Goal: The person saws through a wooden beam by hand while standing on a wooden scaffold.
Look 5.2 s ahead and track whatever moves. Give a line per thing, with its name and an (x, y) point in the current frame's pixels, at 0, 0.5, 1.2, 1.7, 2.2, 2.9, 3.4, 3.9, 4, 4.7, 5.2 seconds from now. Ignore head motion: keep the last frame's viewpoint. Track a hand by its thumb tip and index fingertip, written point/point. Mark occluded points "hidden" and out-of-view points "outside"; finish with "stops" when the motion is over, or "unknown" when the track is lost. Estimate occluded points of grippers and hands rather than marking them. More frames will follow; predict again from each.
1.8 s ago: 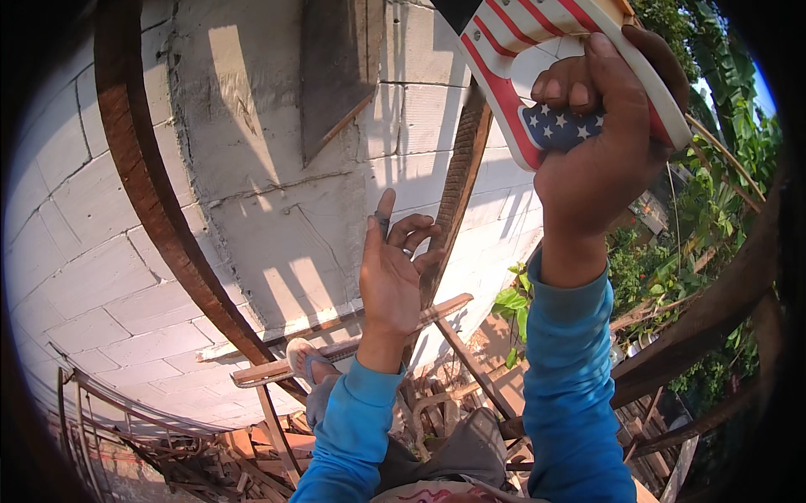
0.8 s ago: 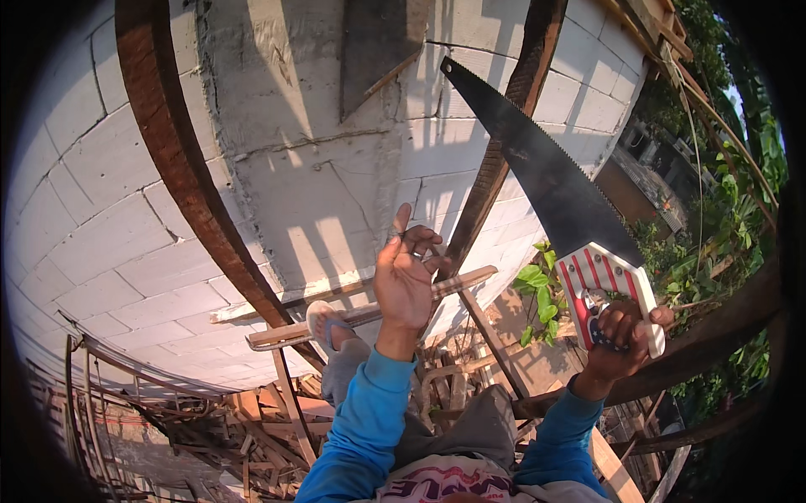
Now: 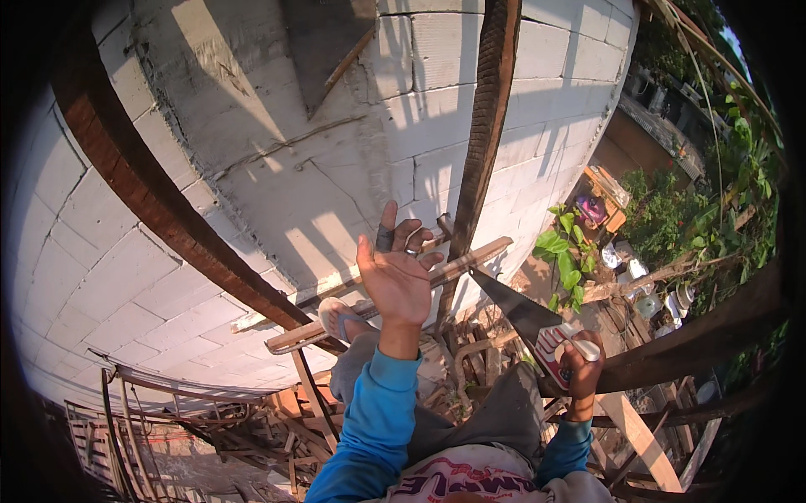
hand saw with American flag handle: (536, 327) (555, 334) (566, 329) (563, 320) (566, 323) stops
left hand: (371, 237)/(395, 206) (378, 238)/(399, 217) (382, 237)/(404, 218) (386, 234)/(408, 219) (394, 235)/(411, 219) (400, 235)/(413, 217) (404, 235)/(420, 219) (404, 234)/(424, 229) (404, 235)/(423, 229) (408, 233)/(426, 224) (413, 233)/(431, 227)

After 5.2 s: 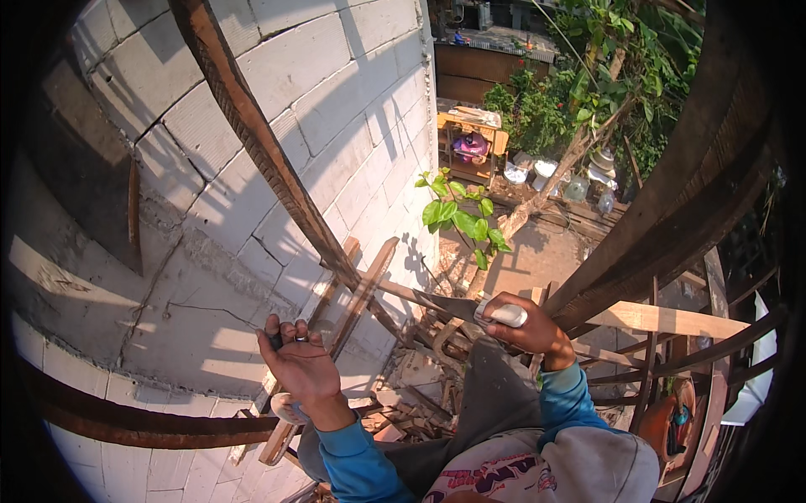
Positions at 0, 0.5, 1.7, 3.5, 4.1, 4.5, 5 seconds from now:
left hand: (260, 335)/(272, 318) (257, 335)/(273, 318) (259, 334)/(273, 318) (242, 345)/(254, 329) (234, 352)/(246, 336) (232, 353)/(245, 335) (228, 353)/(238, 333)

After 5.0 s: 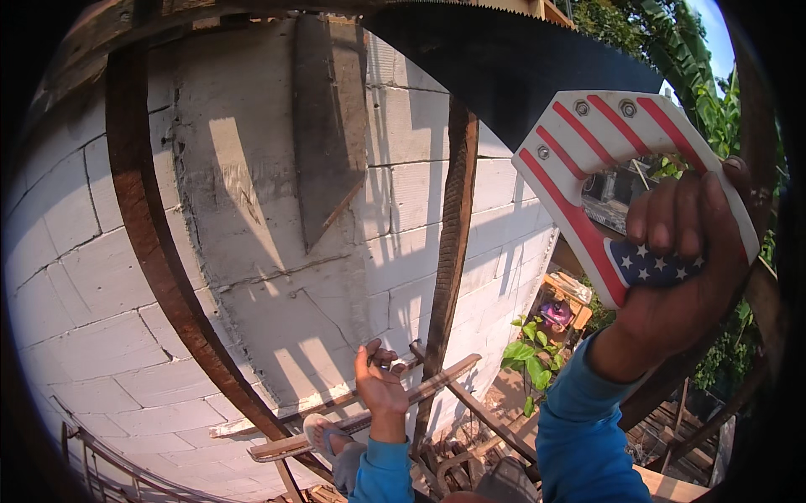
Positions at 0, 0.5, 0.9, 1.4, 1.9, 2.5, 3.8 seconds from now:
hand saw with American flag handle: (542, 116) (485, 70) (477, 64) (477, 71) (543, 106) (478, 65) (477, 54)
right hand: (714, 178)/(710, 134) (634, 76)/(623, 51) (616, 51)/(601, 29) (627, 80)/(617, 51) (727, 166)/(714, 120) (609, 51)/(603, 25) (622, 28)/(607, 10)

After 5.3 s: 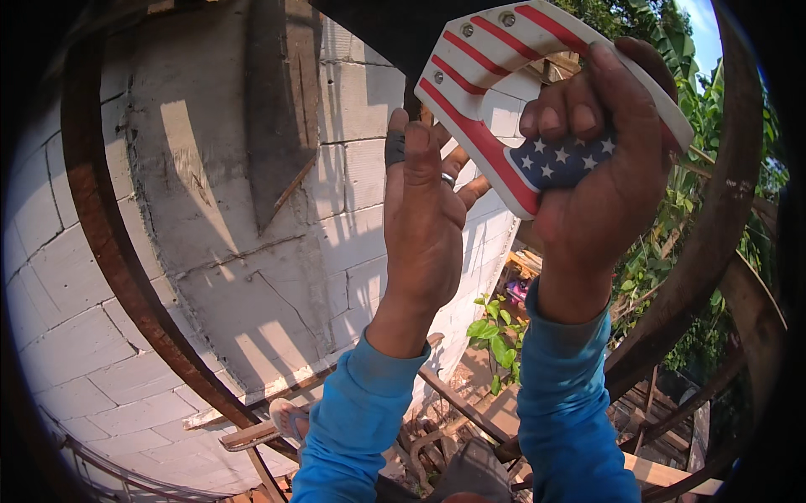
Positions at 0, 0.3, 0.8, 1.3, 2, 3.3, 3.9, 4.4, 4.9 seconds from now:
hand saw with American flag handle: (441, 50) (491, 87) (390, 8) (388, 18) (385, 8) (484, 42) (387, 14) (526, 44) (501, 58)
left hand: (390, 133)/(430, 114) (482, 104)/(533, 144) (373, 23)/(421, 30) (381, 38)/(433, 68) (381, 20)/(423, 47) (496, 47)/(457, 57) (396, 9)/(423, 24) (444, 14)/(527, 10) (536, 72)/(476, 68)
right hand: (628, 80)/(608, 48) (722, 213)/(717, 143) outside (554, 33)/outside (550, 24)/outside (752, 115)/(729, 63) outside (647, 21)/outside (755, 134)/(731, 122)

